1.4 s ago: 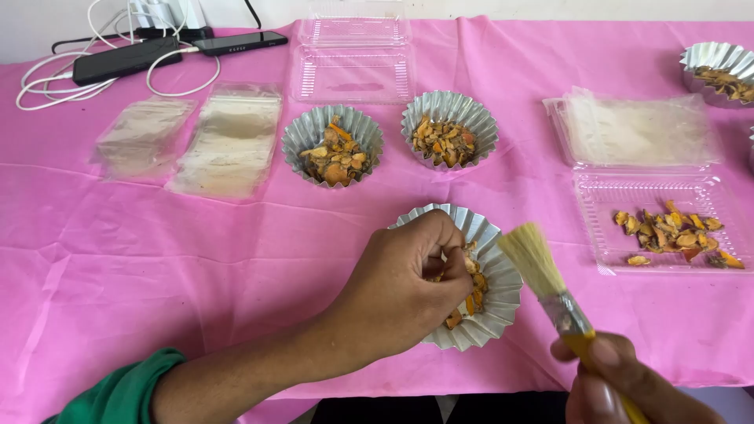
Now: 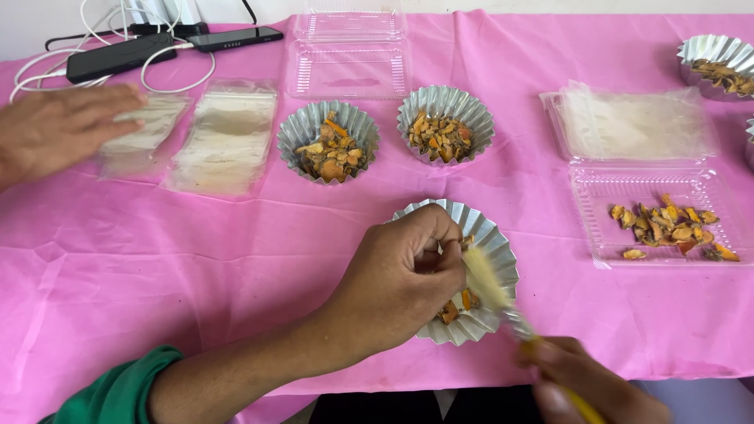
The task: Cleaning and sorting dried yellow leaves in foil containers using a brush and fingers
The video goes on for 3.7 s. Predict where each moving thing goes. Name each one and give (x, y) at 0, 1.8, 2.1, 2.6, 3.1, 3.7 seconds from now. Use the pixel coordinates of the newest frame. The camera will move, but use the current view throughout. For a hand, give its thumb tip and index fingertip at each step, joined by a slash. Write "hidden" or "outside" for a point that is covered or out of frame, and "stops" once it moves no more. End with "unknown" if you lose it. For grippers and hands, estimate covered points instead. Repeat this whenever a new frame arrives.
yellow-handled brush: (527, 338) (726, 206) (611, 272) (538, 276) (540, 284) (544, 280)
left hand: (453, 268)/(446, 273) (378, 277)/(406, 283) (445, 253)/(421, 280) (489, 270)/(486, 295) (483, 294)/(476, 309) (499, 305)/(498, 296)
right hand: (537, 360)/(545, 359) (722, 240)/(696, 225) (594, 288)/(572, 276) (490, 294)/(502, 281) (499, 306)/(509, 293) (510, 291)/(516, 286)

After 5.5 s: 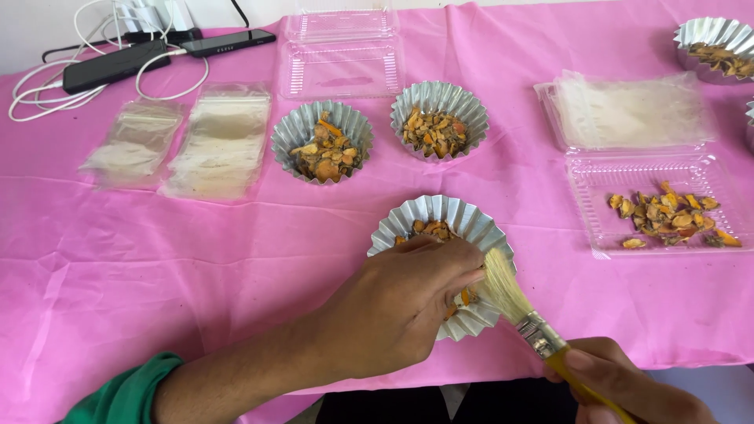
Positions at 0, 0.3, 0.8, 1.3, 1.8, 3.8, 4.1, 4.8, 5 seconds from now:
yellow-handled brush: (554, 350) (545, 358) (574, 366) (527, 335) (536, 296) (608, 382) (595, 357) (551, 268) (550, 273)
small yellow-brown dried leaf piece: (485, 266) (469, 261) (470, 255) (465, 245) (519, 313) (481, 292) (476, 288) hidden hidden
left hand: (458, 276)/(447, 294) (468, 262)/(442, 296) (461, 247)/(439, 288) (458, 244)/(432, 284) (497, 306)/(498, 295) (481, 295)/(475, 310) (466, 285)/(464, 305) (365, 270)/(408, 264) (386, 282)/(410, 284)
right hand: (574, 357)/(560, 384) (560, 373)/(547, 371) (581, 386)/(570, 413) (551, 352)/(525, 354) (544, 311)/(513, 294) (630, 386)/(608, 402) unknown

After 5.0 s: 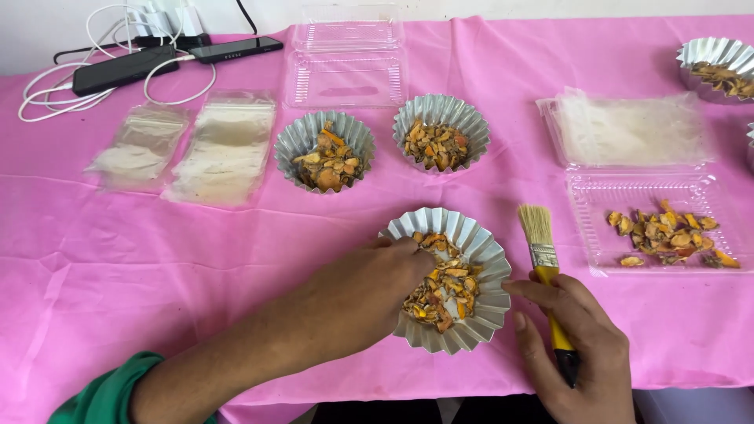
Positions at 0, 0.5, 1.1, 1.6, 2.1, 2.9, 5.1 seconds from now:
yellow-handled brush: (550, 290) (556, 291) (565, 291) (518, 264) (520, 267) (530, 270) (509, 354)
bright orange-yellow dried leaf piece: hidden hidden hidden (470, 279) (473, 268) (481, 272) (453, 255)
left hand: (387, 293)/(410, 296) (402, 324)/(419, 344) (429, 302)/(432, 308) (464, 273)/(453, 288) (467, 278)/(458, 290) (469, 274)/(461, 291) (438, 266)/(426, 274)
right hand: (518, 319)/(508, 290) (531, 327)/(518, 301) (542, 322)/(523, 302) (484, 289)/(479, 278) (490, 274)/(487, 284) (497, 276)/(494, 287) (537, 392)/(504, 351)

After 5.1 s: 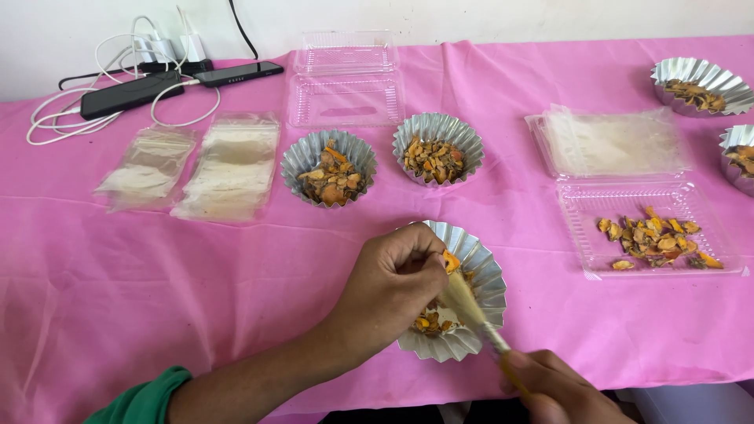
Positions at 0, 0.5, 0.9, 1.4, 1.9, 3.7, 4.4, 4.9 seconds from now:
yellow-handled brush: (507, 356) (518, 343) (503, 336) (548, 317) (526, 307) (527, 346) (559, 291) (726, 233)
bright orange-yellow dried leaf piece: (450, 261) (452, 265) (450, 267) (461, 274) (476, 302) (459, 267) (499, 297) hidden
left hand: (436, 273)/(426, 280) (442, 279)/(428, 288) (442, 285)/(429, 291) (452, 299)/(443, 300) (465, 288)/(460, 302) (447, 281)/(442, 296) (475, 302)/(476, 314) (389, 268)/(374, 278)
right hand: (535, 392)/(502, 353) (544, 360)/(513, 360) (526, 358)/(497, 341) (557, 342)/(518, 316) (482, 308)/(488, 305) (543, 367)/(518, 361) (529, 305)/(527, 293) (673, 223)/(682, 232)

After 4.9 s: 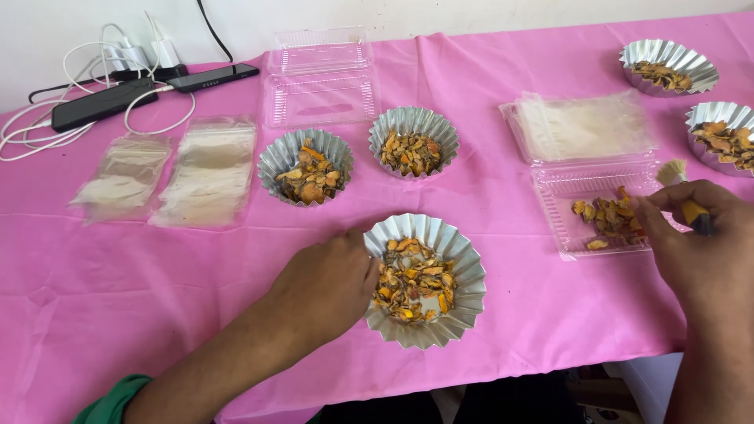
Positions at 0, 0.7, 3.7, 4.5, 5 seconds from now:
yellow-handled brush: (689, 205) (479, 252) (424, 210) (453, 208) (446, 205)
left hand: (371, 260)/(357, 271) (384, 265)/(372, 277) outside (383, 208)/(351, 239) (366, 215)/(333, 238)
right hand: (641, 199)/(649, 207) (467, 290)/(449, 274) (457, 203)/(438, 194) (453, 244)/(434, 228) unknown

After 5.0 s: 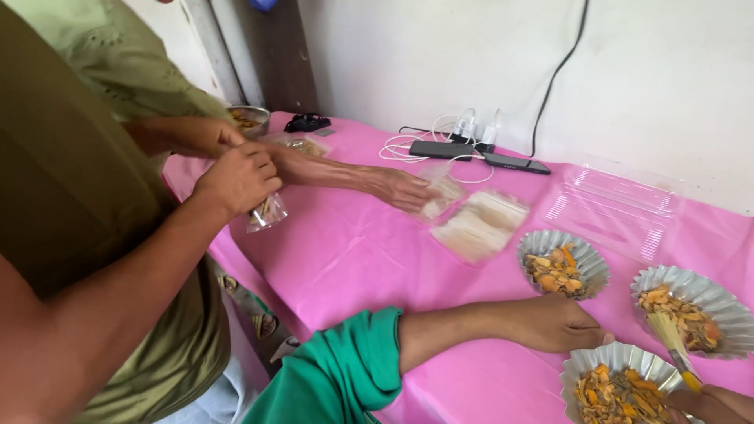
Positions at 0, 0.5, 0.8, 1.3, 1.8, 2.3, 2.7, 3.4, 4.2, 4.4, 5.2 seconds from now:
yellow-handled brush: (711, 399) (701, 391) (730, 394) (706, 387) (729, 395) (717, 396) (705, 394) outside outside outside outside
small orange dried leaf piece: hidden hidden hidden hidden hidden (671, 400) (661, 399) (640, 370) (640, 357) (639, 354) (635, 349)
left hand: (609, 342)/(564, 337) (599, 340)/(569, 347) (617, 351)/(571, 343) (619, 353)/(585, 353) (634, 352)/(622, 355) (659, 396)/(652, 402) (651, 399)/(646, 405) (625, 377)/(620, 375) (624, 358)/(619, 367) (623, 359)/(622, 369) (628, 360)/(615, 363)

